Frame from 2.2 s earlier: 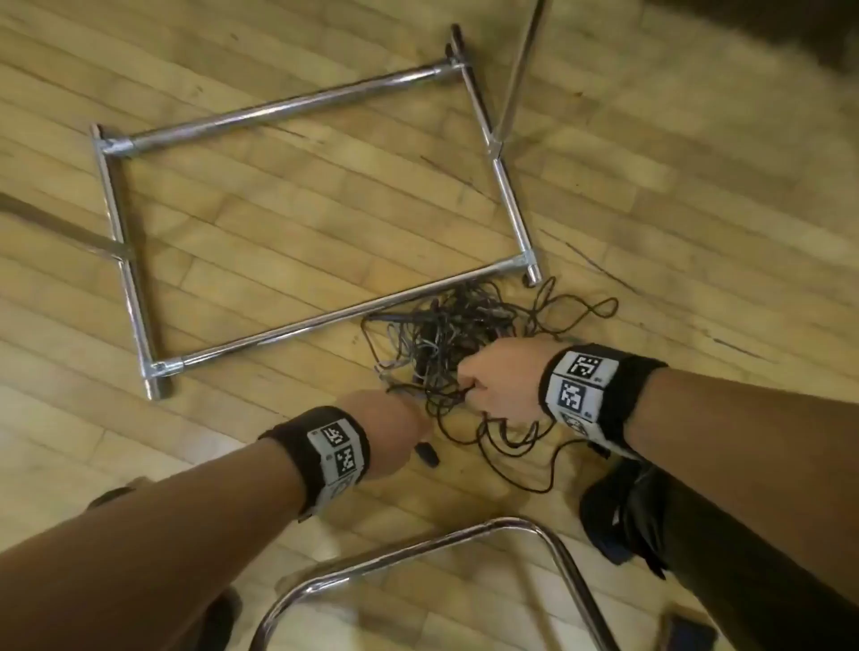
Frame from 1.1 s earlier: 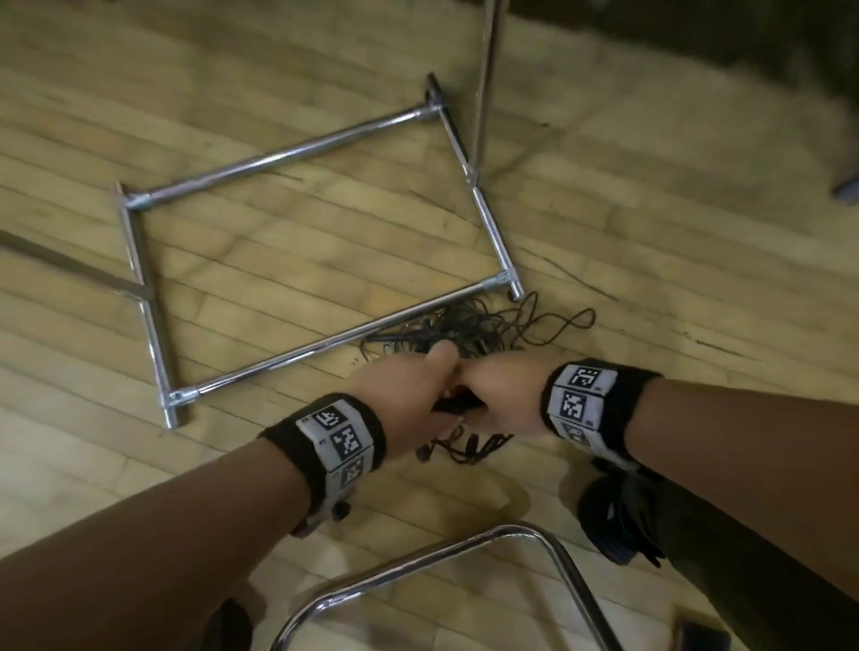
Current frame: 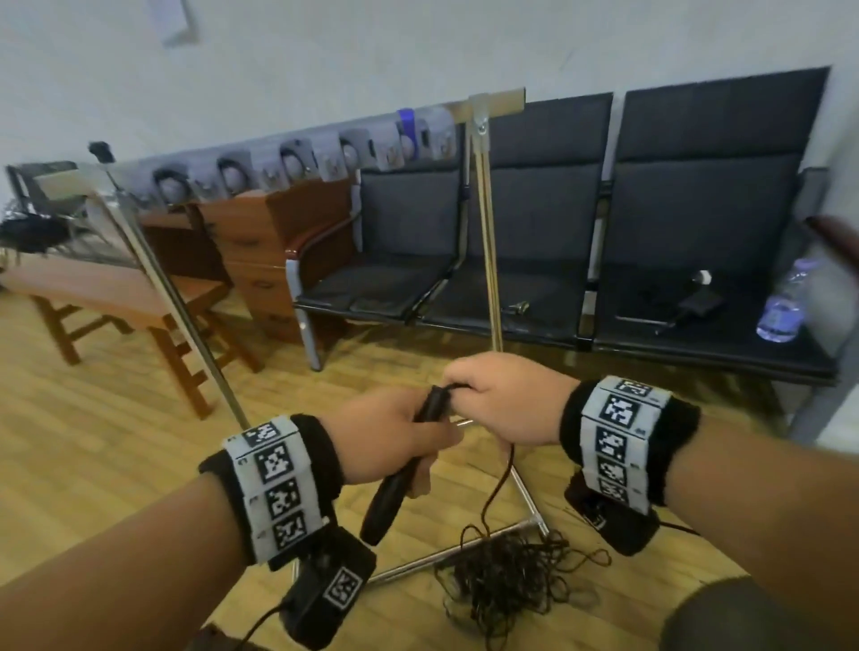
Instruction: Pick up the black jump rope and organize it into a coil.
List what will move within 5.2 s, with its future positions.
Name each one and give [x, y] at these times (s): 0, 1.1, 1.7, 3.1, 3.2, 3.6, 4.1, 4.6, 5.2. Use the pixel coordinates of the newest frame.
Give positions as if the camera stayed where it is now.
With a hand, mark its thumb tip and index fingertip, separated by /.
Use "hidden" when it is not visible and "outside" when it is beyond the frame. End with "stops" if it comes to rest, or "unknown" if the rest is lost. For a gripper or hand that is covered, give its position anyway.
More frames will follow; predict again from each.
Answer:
black jump rope: [419, 450] [419, 445] [398, 447] [431, 448] [416, 438] [402, 428] [440, 453] [413, 448] [396, 463]
left hand: [460, 434]/[447, 440] [434, 432]/[433, 439] [388, 415]/[384, 405] [440, 432]/[437, 445] [414, 411]/[413, 427] [333, 401]/[331, 405] [451, 448]/[451, 446] [402, 415]/[404, 420] [391, 429]/[394, 418]
right hand: [441, 389]/[445, 409] [456, 439]/[459, 455] [480, 424]/[483, 440] [450, 442]/[452, 454] [461, 449]/[463, 460] [527, 461]/[533, 474] [453, 446]/[449, 456] [484, 456]/[484, 462] [477, 461]/[487, 475]

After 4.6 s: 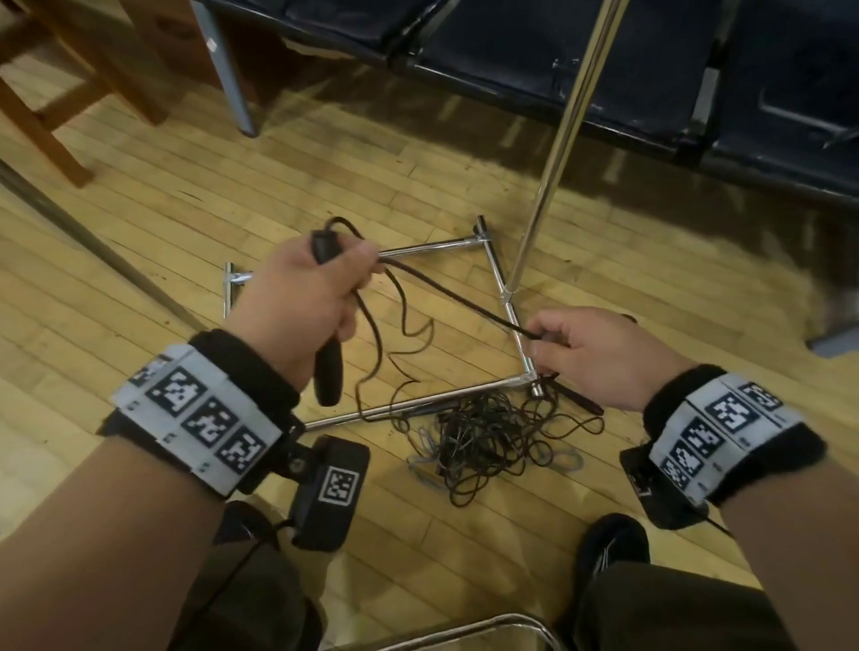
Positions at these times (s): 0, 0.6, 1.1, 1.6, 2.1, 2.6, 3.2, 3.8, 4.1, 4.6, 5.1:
black jump rope: [389, 315] [355, 339] [446, 340] [370, 329] [425, 339] [384, 357] [403, 369] [385, 329] [379, 343] [404, 339] [414, 353]
left hand: [371, 248]/[375, 260] [347, 275]/[354, 250] [454, 302]/[447, 332] [298, 232]/[299, 228] [440, 299]/[433, 318] [389, 296]/[398, 277] [425, 309]/[426, 321] [351, 229]/[353, 243] [354, 256]/[357, 230] [390, 255]/[391, 277] [396, 272]/[403, 274]
right hand: [520, 343]/[519, 354] [505, 349]/[517, 373] [483, 339]/[496, 367] [543, 355]/[561, 383] [493, 330]/[503, 369] [510, 349]/[519, 385] [507, 362]/[516, 391] [505, 345]/[506, 378] [513, 363]/[523, 390] [504, 344]/[504, 370] [509, 329]/[505, 348]

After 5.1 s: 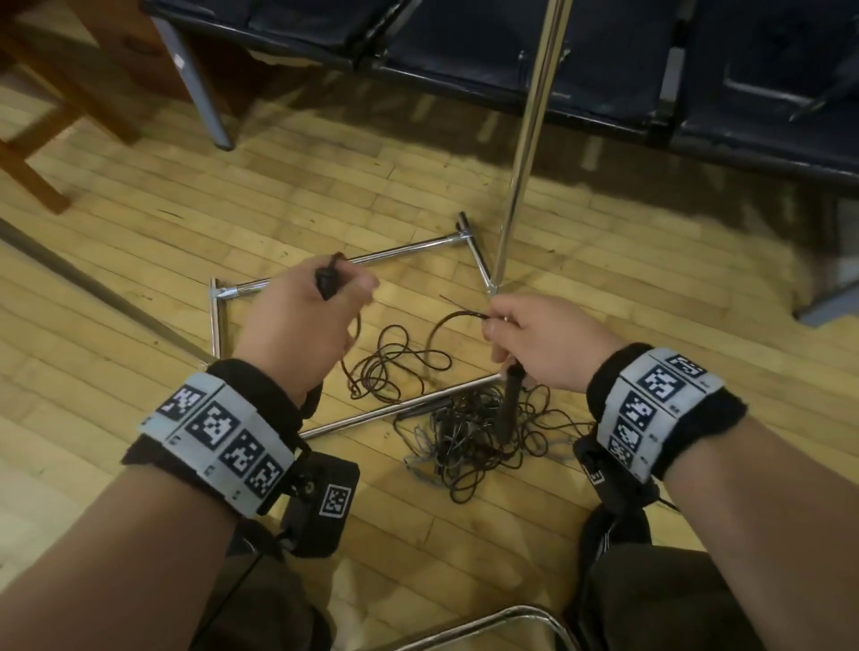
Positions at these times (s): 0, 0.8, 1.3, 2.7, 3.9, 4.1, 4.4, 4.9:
black jump rope: [392, 356] [465, 349] [459, 337] [449, 379] [436, 323] [434, 335] [445, 359] [476, 413]
left hand: [367, 276]/[374, 278] [485, 335]/[484, 342] [466, 299]/[476, 308] [463, 404]/[450, 376] [458, 352]/[432, 330] [454, 365]/[427, 345] [451, 391]/[435, 361] [454, 444]/[471, 425]
right hand: [486, 324]/[484, 343] [496, 293]/[502, 317] [489, 303]/[493, 337] [438, 365]/[473, 383] [472, 342]/[470, 350] [483, 353]/[468, 357] [487, 361]/[486, 371] [477, 371]/[491, 363]

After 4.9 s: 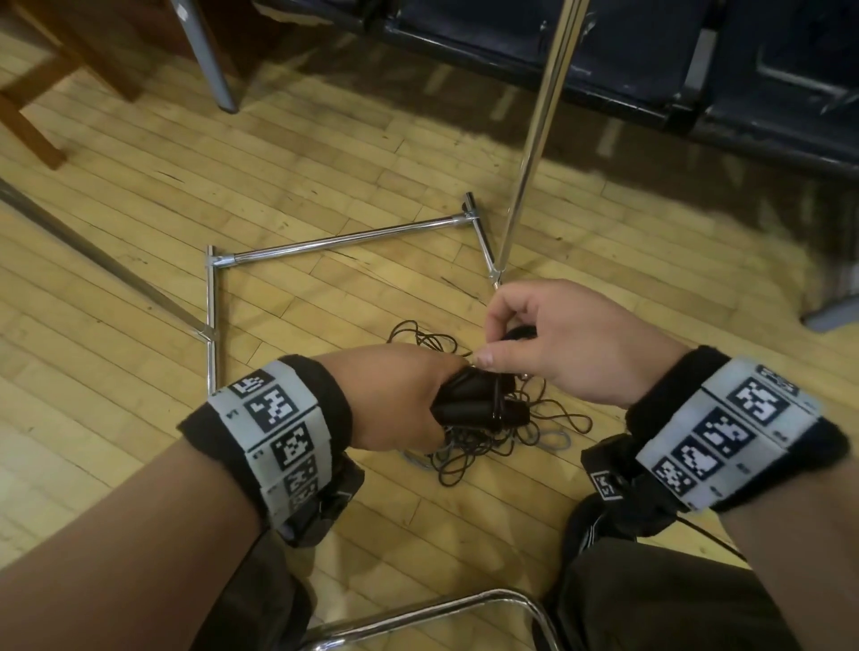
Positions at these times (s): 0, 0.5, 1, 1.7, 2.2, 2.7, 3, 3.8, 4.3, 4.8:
black jump rope: [467, 397] [435, 281] [445, 365] [422, 287] [478, 422] [450, 303] [416, 353] [473, 300] [433, 305] [497, 430]
left hand: [442, 428]/[461, 409] [438, 337]/[444, 292] [414, 391]/[440, 366] [413, 320]/[407, 305] [443, 430]/[464, 413] [438, 343]/[430, 328] [391, 368]/[389, 371] [453, 287]/[435, 289] [437, 279]/[449, 313] [505, 480]/[497, 443]
right hand: [472, 354]/[487, 346] [468, 306]/[474, 361] [483, 342]/[491, 349] [459, 337]/[462, 377] [483, 377]/[483, 361] [464, 337]/[454, 363] [422, 409]/[438, 424] [489, 290]/[490, 295] [468, 301]/[463, 324] [505, 383]/[507, 381]

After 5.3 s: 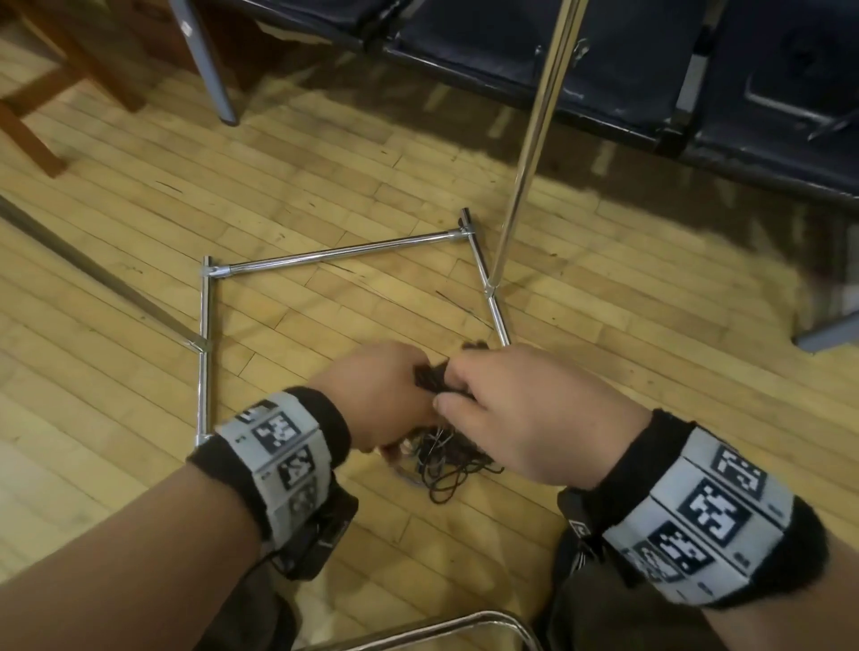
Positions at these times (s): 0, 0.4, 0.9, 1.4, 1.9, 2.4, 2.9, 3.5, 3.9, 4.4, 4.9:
black jump rope: [436, 380] [415, 317] [459, 422] [433, 380] [428, 348] [457, 422] [421, 352] [455, 420] [421, 377] [432, 365] [455, 439]
left hand: [442, 403]/[437, 404] [443, 359]/[447, 325] [479, 422]/[473, 427] [439, 395]/[438, 386] [451, 318]/[451, 334] [461, 442]/[460, 430] [450, 320]/[453, 327] [465, 453]/[457, 423] [450, 360]/[441, 352] [467, 321]/[462, 345] [503, 448]/[484, 414]
right hand: [438, 392]/[457, 415] [466, 363]/[482, 403] [484, 399]/[485, 411] [442, 391]/[471, 423] [461, 379]/[463, 407] [465, 390]/[484, 403] [460, 378]/[470, 404] [461, 390]/[474, 400] [460, 370]/[470, 390] [455, 376]/[480, 402] [474, 447]/[481, 447]

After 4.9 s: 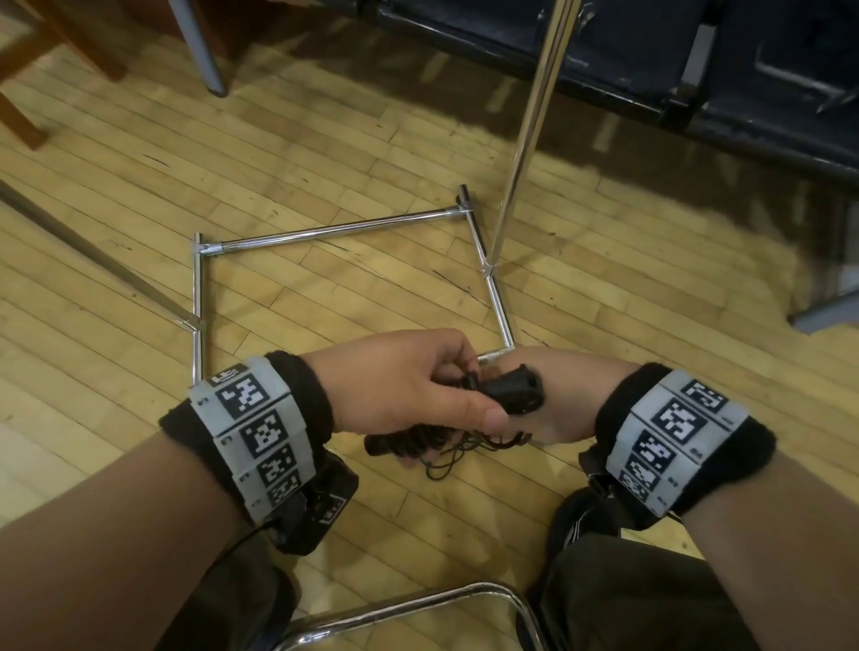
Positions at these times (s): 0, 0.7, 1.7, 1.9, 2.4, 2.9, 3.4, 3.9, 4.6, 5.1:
black jump rope: [454, 413] [458, 481] [416, 357] [417, 352] [419, 344] [421, 341] [424, 327] [422, 330] [422, 341] [428, 345]
left hand: [503, 421]/[483, 389] [495, 514]/[479, 467] [459, 336]/[439, 335] [456, 332]/[449, 329] [456, 292]/[454, 318] [451, 292]/[450, 315] [447, 279]/[450, 300] [440, 281]/[446, 299] [448, 292]/[452, 312] [454, 292]/[460, 315]
right hand: [472, 422]/[480, 422] [474, 393]/[465, 394] [462, 330]/[464, 341] [474, 328]/[476, 340] [465, 334]/[470, 346] [484, 291]/[477, 297] [464, 304]/[479, 316] [501, 253]/[478, 237] [483, 300]/[457, 288] [474, 286]/[456, 273]

